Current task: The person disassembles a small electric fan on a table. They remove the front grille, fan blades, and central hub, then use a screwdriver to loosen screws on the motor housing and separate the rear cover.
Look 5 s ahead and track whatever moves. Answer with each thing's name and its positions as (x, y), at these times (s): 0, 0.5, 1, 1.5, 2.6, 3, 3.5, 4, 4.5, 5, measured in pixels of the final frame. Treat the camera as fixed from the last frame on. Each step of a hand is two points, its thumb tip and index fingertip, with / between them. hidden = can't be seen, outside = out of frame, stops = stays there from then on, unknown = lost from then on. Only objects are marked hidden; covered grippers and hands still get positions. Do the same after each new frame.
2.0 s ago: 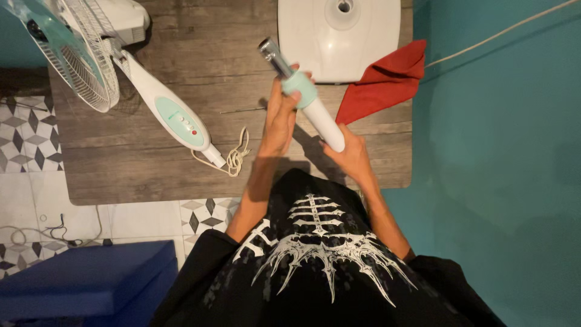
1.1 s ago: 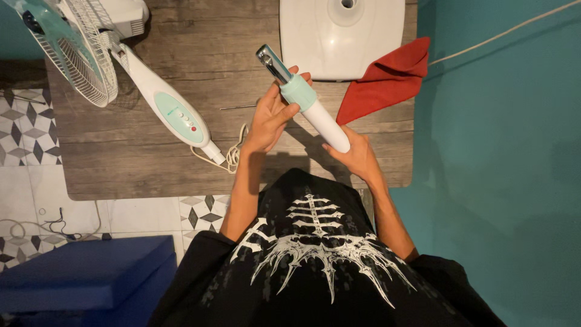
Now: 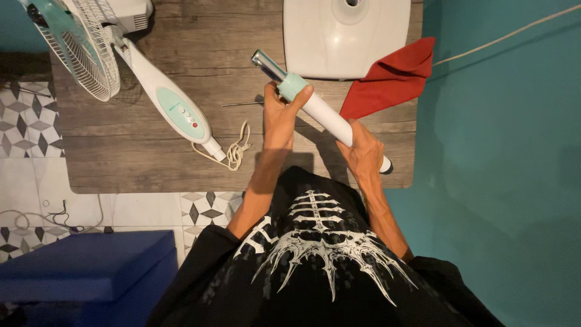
white fan stand pole: (324, 114) (326, 116) (330, 115) (332, 114) (335, 118) (334, 117) (334, 119) stops
mint green pole collar: (293, 88) (298, 91) (302, 87) (304, 86) (310, 88) (311, 89) (307, 92) stops
left hand: (309, 91)/(293, 79) (310, 97)/(298, 74) (316, 98)/(301, 71) (313, 92)/(302, 69) (315, 98)/(305, 72) (308, 100)/(307, 71) (303, 100)/(305, 73) (304, 100)/(307, 74) stops
right hand: (338, 141)/(348, 123) (338, 142)/(346, 124) (340, 141)/(348, 126) (341, 142)/(348, 125) (343, 142)/(352, 126) (343, 143)/(351, 125) (343, 145)/(352, 127) (344, 145)/(352, 128) (344, 146)/(354, 132) (344, 146)/(355, 135)

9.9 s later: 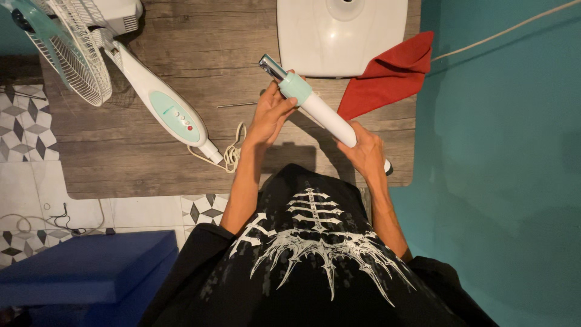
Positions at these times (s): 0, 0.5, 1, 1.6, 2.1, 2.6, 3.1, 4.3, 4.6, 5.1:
white fan stand pole: (326, 116) (323, 118) (322, 121) (310, 83) (286, 53) (277, 25) (275, 23) (276, 21) (267, 20) (267, 20)
mint green pole collar: (295, 89) (272, 79) (235, 74) (225, 70) (233, 60) (244, 48) (246, 41) (243, 15) stops
white fan body with rear grille: (112, 47) (112, 47) (112, 47) (112, 47) (112, 47) (112, 47) (112, 47) (112, 47) (112, 47) (127, 33)
left hand: (294, 99)/(291, 73) (274, 81)/(276, 73) (232, 73)/(235, 69) (213, 63)/(215, 59) (212, 49)/(215, 47) (239, 42)/(224, 31) (241, 39)/(225, 23) (216, 64)/(217, 61) (191, 89)/(193, 88) (202, 98)/(187, 96)
right hand: (335, 139)/(343, 126) (335, 140)/(342, 127) (331, 140)/(338, 127) (300, 106)/(309, 91) (269, 68)/(283, 55) (258, 36)/(270, 25) (256, 37)/(268, 24) (264, 55)/(272, 42) (249, 81)/(250, 71) (226, 124)/(230, 109)

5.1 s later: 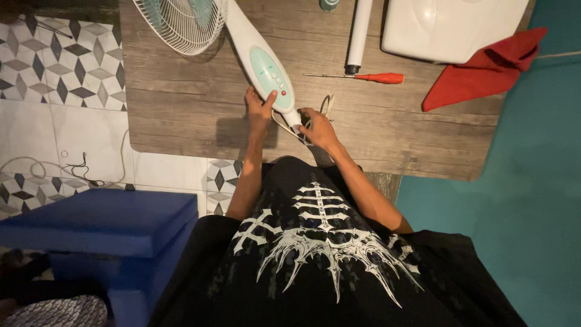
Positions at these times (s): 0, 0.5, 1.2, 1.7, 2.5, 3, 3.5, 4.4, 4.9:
white fan body with rear grille: (227, 14) (237, 13) (253, 40) (242, 24) (252, 28) (249, 21) (251, 26) (224, 11) (224, 11)
translucent teal fan blades: (186, 7) (186, 7) (186, 7) (186, 7) (186, 7) (186, 7) (186, 7) outside outside
left hand: (274, 93)/(253, 85) (296, 93)/(283, 84) (324, 108)/(306, 102) (219, 87)/(224, 90) (183, 64)/(196, 72) (185, 83)/(186, 83) (184, 80)/(191, 89) (194, 5)/outside outside/(216, 4)
right hand: (296, 127)/(302, 110) (313, 126)/(320, 107) (348, 123)/(353, 110) (298, 79)/(303, 66) (298, 63)/(304, 45) (316, 40)/(325, 29) (213, 15)/outside outside (209, 6)/outside

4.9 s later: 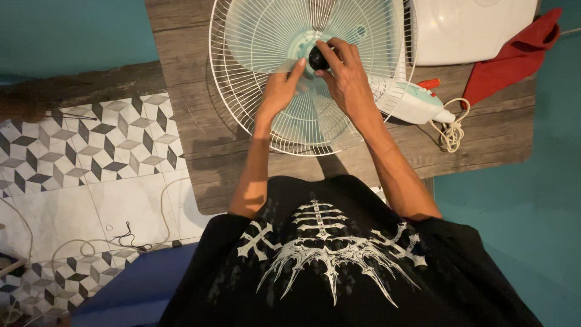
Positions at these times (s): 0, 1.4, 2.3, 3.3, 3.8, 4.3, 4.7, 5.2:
right hand: (318, 74)/(319, 42) (319, 72)/(320, 43) (314, 69)/(324, 41) (309, 55)/(328, 49) (314, 74)/(316, 38) (307, 65)/(333, 62) (313, 74)/(317, 40) (307, 65)/(327, 47)

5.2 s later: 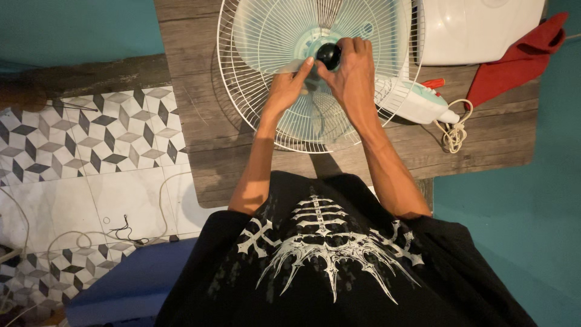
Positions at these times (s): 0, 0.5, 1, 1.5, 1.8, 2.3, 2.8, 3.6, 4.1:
black blade cap: (329, 56) (362, 62) (404, 121) (382, 136) (373, 142) (428, 99) (413, 31) outside outside
translucent teal fan blades: (324, 54) (329, 55) (325, 57) (320, 57) (323, 58) (315, 57) (304, 92) (304, 100) (320, 92)
left hand: (311, 59)/(314, 67) (312, 59)/(315, 68) (309, 61)/(313, 73) (304, 61)/(307, 73) (308, 58)/(310, 71) (298, 66)/(303, 80) (289, 95)/(286, 92) (292, 104)/(291, 100) (306, 97)/(307, 93)
right hand: (318, 64)/(339, 47) (351, 72)/(368, 46) (401, 126)/(416, 121) (375, 144)/(388, 142) (369, 147)/(379, 145) (416, 104)/(438, 90) (400, 40)/(417, 19) (378, 5)/outside outside

